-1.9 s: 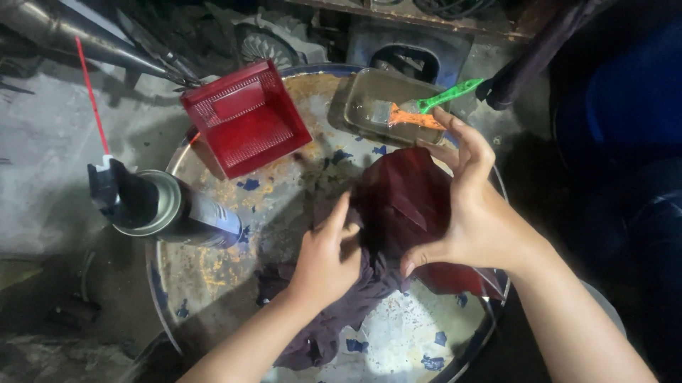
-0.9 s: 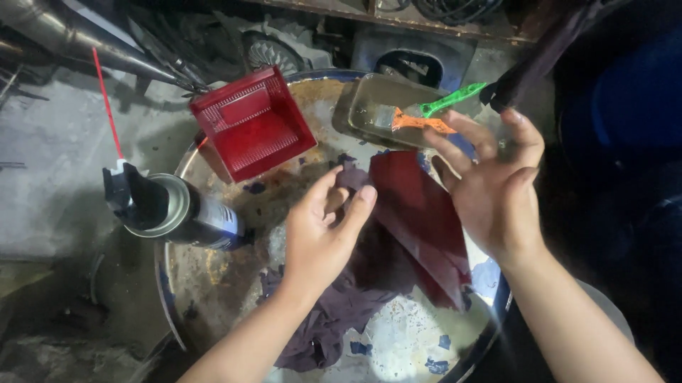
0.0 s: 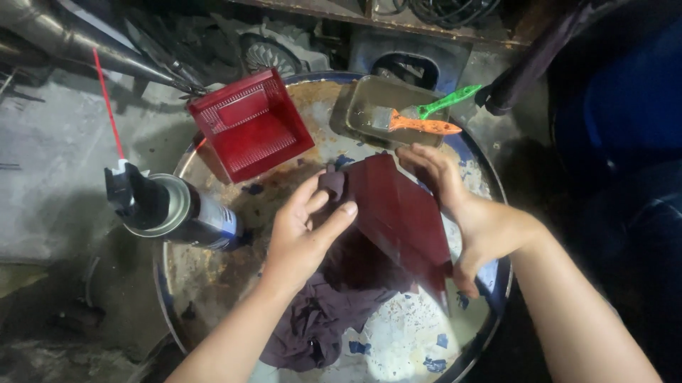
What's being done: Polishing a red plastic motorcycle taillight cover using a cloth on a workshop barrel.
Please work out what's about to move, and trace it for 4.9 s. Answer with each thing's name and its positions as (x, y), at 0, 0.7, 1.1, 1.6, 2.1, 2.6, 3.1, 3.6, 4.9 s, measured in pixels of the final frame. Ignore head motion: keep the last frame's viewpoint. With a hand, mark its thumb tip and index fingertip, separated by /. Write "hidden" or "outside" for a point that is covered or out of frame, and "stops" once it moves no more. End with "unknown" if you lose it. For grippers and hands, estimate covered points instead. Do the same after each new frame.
dark red taillight cover: (401, 221) (395, 250) (401, 252) (399, 253) (406, 266) (412, 273) (419, 269) (415, 268) (421, 241)
dark purple cloth: (328, 300) (310, 306) (311, 305) (311, 303) (316, 300) (326, 286) (317, 283) (309, 282) (325, 295)
left hand: (352, 208)/(324, 173) (340, 226)/(326, 179) (340, 220)/(328, 177) (333, 221)/(321, 176) (338, 226)/(331, 178) (307, 225)/(318, 197) (271, 250)/(280, 240) (205, 264)/(221, 286) (385, 210)/(377, 188)
right hand: (460, 297)/(414, 145) (450, 292)/(425, 147) (413, 222)/(424, 149) (417, 184)/(460, 143) (368, 240)/(397, 195) (369, 230)/(419, 157) (383, 210)/(428, 147) (372, 211)/(408, 143) (409, 263)/(439, 144)

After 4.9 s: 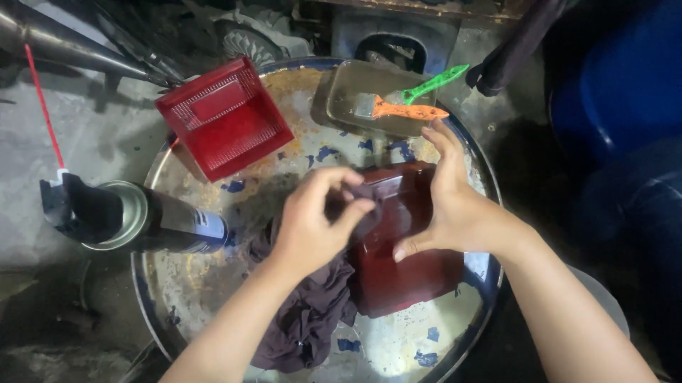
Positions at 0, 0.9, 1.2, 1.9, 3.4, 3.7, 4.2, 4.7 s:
dark purple cloth: (307, 298) (308, 295) (310, 281) (309, 290) (298, 311) (298, 308) (300, 312) (305, 319)
left hand: (368, 205)/(358, 183) (365, 200)/(362, 193) (323, 177)/(315, 210) (359, 198)/(356, 173) (348, 242)/(350, 226) (345, 252)/(345, 222) (331, 242)/(336, 193) (344, 240)/(335, 195)
right hand: (395, 259)/(423, 132) (388, 261)/(420, 133) (390, 264)/(423, 138) (387, 261)/(423, 134) (361, 235)/(386, 163) (363, 250)/(398, 150) (359, 256)/(356, 202) (347, 256)/(350, 232)

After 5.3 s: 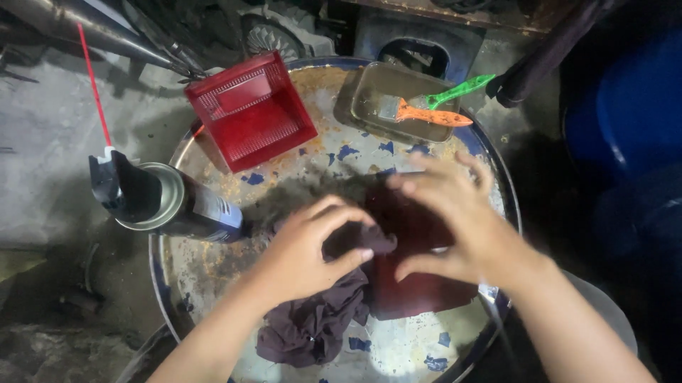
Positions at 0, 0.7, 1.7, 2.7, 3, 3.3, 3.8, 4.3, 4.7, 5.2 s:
dark red taillight cover: (420, 243) (424, 241) (426, 242) (423, 245) (423, 244) (428, 256) (437, 263) (453, 218) (424, 167) (392, 182)
dark purple cloth: (318, 306) (323, 294) (323, 287) (313, 307) (313, 307) (312, 307) (310, 307) (316, 300) stops
left hand: (367, 256)/(373, 229) (390, 207)/(379, 181) (367, 211)/(363, 187) (355, 290)/(340, 264) (356, 288)/(339, 263) (356, 286)/(338, 262) (349, 283)/(337, 264) (336, 276)/(320, 259) (312, 285)/(307, 273) (330, 290)/(316, 279)
right hand: (398, 282)/(400, 184) (420, 267)/(439, 139) (417, 268)/(438, 143) (416, 274)/(401, 137) (420, 271)/(392, 142) (421, 240)/(407, 152) (425, 242)/(421, 197) (478, 173)/(480, 162) (478, 166)/(496, 125) (428, 171)/(474, 152)

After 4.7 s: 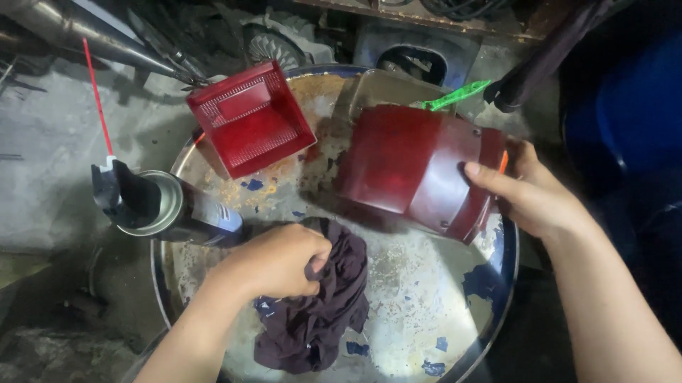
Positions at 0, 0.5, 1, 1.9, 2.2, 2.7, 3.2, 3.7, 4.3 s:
dark red taillight cover: (420, 172) (389, 187) (384, 192) (388, 191) (386, 186) (380, 184) (380, 190) stops
dark purple cloth: (315, 302) (313, 307) (313, 305) (320, 301) (328, 306) (327, 310) (314, 308) (321, 314) (305, 269)
left hand: (310, 289)/(305, 277) (328, 294)/(315, 282) (345, 289)/(336, 254) (362, 225)/(349, 230) (388, 204)/(387, 197) (401, 219)/(414, 206) (355, 262)/(375, 263) (396, 247)/(405, 238) (407, 253)/(415, 249)
right hand: (473, 171)/(491, 131) (423, 176)/(471, 157) (420, 187)/(467, 164) (394, 268)/(437, 159) (393, 267)/(437, 160) (398, 262)/(433, 161) (390, 266)/(430, 159) (396, 280)/(437, 161) (399, 268)/(434, 167)

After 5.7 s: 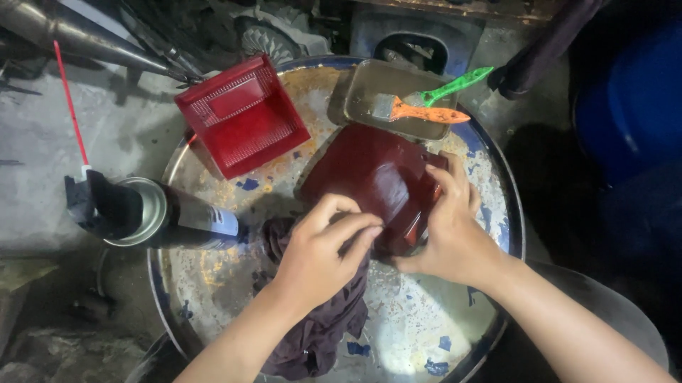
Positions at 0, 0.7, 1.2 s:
left hand: (375, 227)/(376, 220) (347, 221)/(346, 216) (354, 226)/(352, 222)

